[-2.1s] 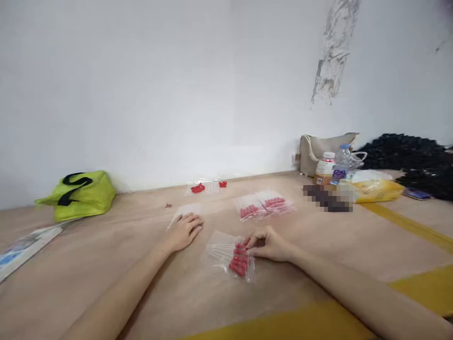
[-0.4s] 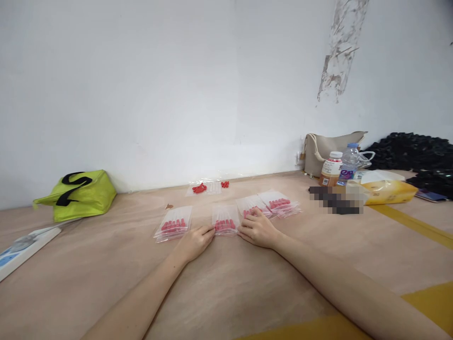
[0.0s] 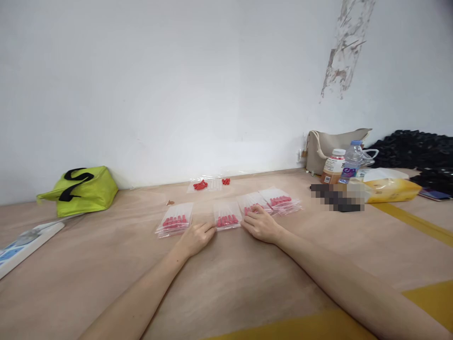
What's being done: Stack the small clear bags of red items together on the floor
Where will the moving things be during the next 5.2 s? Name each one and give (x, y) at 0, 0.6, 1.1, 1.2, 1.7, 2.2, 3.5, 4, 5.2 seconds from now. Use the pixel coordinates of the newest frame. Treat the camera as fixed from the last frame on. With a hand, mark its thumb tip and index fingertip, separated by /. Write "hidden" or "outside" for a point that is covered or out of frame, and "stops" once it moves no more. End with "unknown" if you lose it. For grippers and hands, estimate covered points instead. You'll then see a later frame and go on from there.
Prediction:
small clear bag of red items: (226, 216) (227, 216) (223, 216) (224, 215) (224, 216) (224, 218) (201, 210) stops
small clear bag of red items: (251, 204) (251, 204) (251, 204) (251, 204) (251, 204) (251, 204) (250, 206) (248, 207) (229, 214)
left hand: (213, 231)/(216, 231) (217, 231)/(220, 230) (226, 230)/(231, 230) (226, 231)/(231, 231) (221, 230)/(226, 228) (219, 229)/(221, 227) (209, 227)/(209, 220) (244, 227)/(245, 211) (218, 229)/(224, 223)
right hand: (245, 221)/(247, 226) (243, 221)/(245, 226) (233, 227)/(234, 229) (233, 227)/(234, 230) (237, 225)/(235, 228) (238, 223)/(237, 227) (261, 211)/(256, 213) (262, 210)/(255, 211) (247, 220)/(245, 223)

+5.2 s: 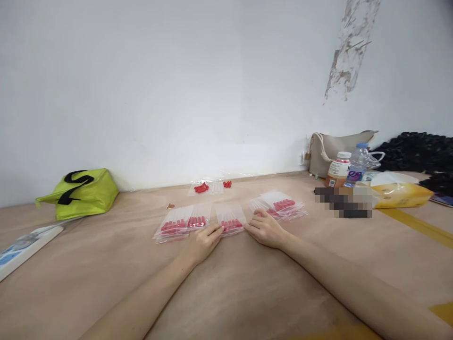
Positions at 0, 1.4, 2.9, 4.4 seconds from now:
small clear bag of red items: (231, 220) (228, 221) (205, 217) (201, 216)
small clear bag of red items: (259, 207) (259, 207) (263, 212) (239, 216)
left hand: (220, 236)/(225, 229) (221, 235)/(223, 236) (196, 223)/(194, 226) (231, 229)/(231, 231)
right hand: (249, 226)/(247, 229) (230, 233)/(232, 235) (272, 223)/(264, 218) (247, 222)/(248, 224)

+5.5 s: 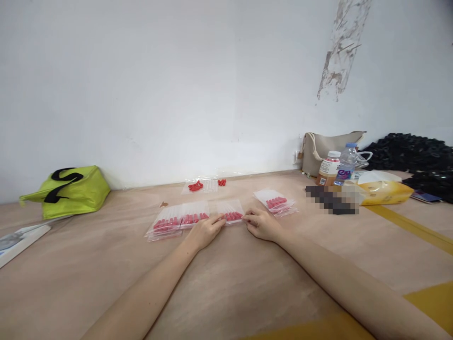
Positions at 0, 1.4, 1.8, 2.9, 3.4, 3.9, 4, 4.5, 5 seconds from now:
small clear bag of red items: (230, 212) (226, 213) (231, 214) (208, 209) (210, 212) (210, 212) (210, 212) (211, 210) (204, 209)
small clear bag of red items: (168, 219) (168, 219) (168, 219) hidden hidden (177, 197) (205, 201) (235, 214) (233, 213)
left hand: (221, 225)/(225, 222) (221, 225)/(220, 229) (222, 225)/(220, 230) (190, 217)/(192, 214) unknown
right hand: (251, 223)/(241, 222) (226, 223)/(228, 224) (245, 218)/(246, 222) (247, 222)/(249, 224) (248, 221)/(249, 223) (249, 219)/(249, 220) (249, 218)/(247, 214) (249, 219)/(247, 220) (247, 219)/(246, 221)

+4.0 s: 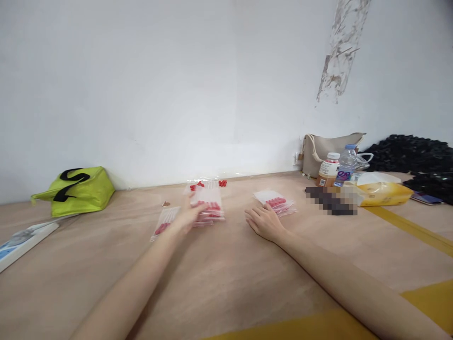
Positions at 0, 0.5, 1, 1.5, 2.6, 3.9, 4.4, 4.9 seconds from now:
small clear bag of red items: (212, 213) (211, 208) (204, 208) (200, 210) (200, 210) (200, 210) (200, 210) hidden
small clear bag of red items: (206, 200) (235, 214) (233, 212) (233, 212) (228, 212) (220, 209) (217, 209) (209, 211)
left hand: (208, 203)/(197, 192) (229, 215)/(226, 206) (219, 231)/(221, 218) (223, 224)/(225, 227) (224, 224)/(222, 229) (189, 207)/(188, 207) unknown
right hand: (248, 218)/(246, 214) (248, 219)/(246, 220) (246, 218)/(245, 221) (248, 218)/(248, 221) (229, 222)/(232, 226) (233, 219)/(235, 222) (224, 228)/(216, 214) (218, 228)/(215, 207)

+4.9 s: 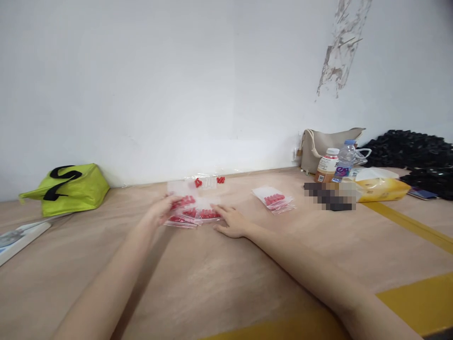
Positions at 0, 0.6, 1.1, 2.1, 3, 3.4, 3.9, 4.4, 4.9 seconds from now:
small clear bag of red items: (207, 210) (177, 213) (177, 213) (177, 213) (177, 213) (177, 213) (177, 213) hidden hidden
small clear bag of red items: hidden (236, 210) (225, 211) (228, 208) (227, 210) (228, 210) (216, 212) (193, 212) (179, 217)
small clear bag of red items: (271, 196) (271, 196) (271, 196) (271, 196) (271, 196) (271, 196) (271, 196) (266, 195) (241, 206)
right hand: (216, 226)/(213, 204) (249, 215)/(241, 213) (239, 215)/(231, 214) (246, 216)/(245, 219) (233, 217)/(234, 220) (244, 212)/(247, 215) (240, 222)/(241, 218) (272, 205)/(262, 201) (248, 212)/(234, 212)

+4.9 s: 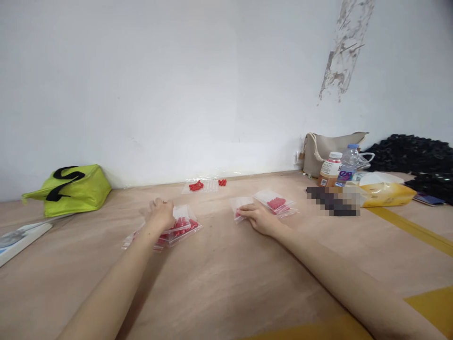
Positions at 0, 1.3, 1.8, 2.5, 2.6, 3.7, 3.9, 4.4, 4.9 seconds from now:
small clear bag of red items: (243, 210) (229, 214) (229, 212) (227, 211) (227, 211) (227, 212) stops
left hand: (177, 215)/(176, 208) (222, 225)/(224, 227) (226, 227)/(229, 231) (225, 223)/(228, 224) (225, 223)/(228, 223) (227, 223)/(225, 227) (227, 224)/(226, 227) (223, 224)/(223, 227) (223, 223)/(224, 227)
right hand: (251, 215)/(236, 215) (244, 222)/(245, 223) (245, 220)/(243, 220) (245, 222)/(239, 222) (245, 222)/(239, 220) (242, 221)/(245, 225) (242, 223)/(244, 227) (247, 217)/(249, 220) (247, 218)/(245, 220)

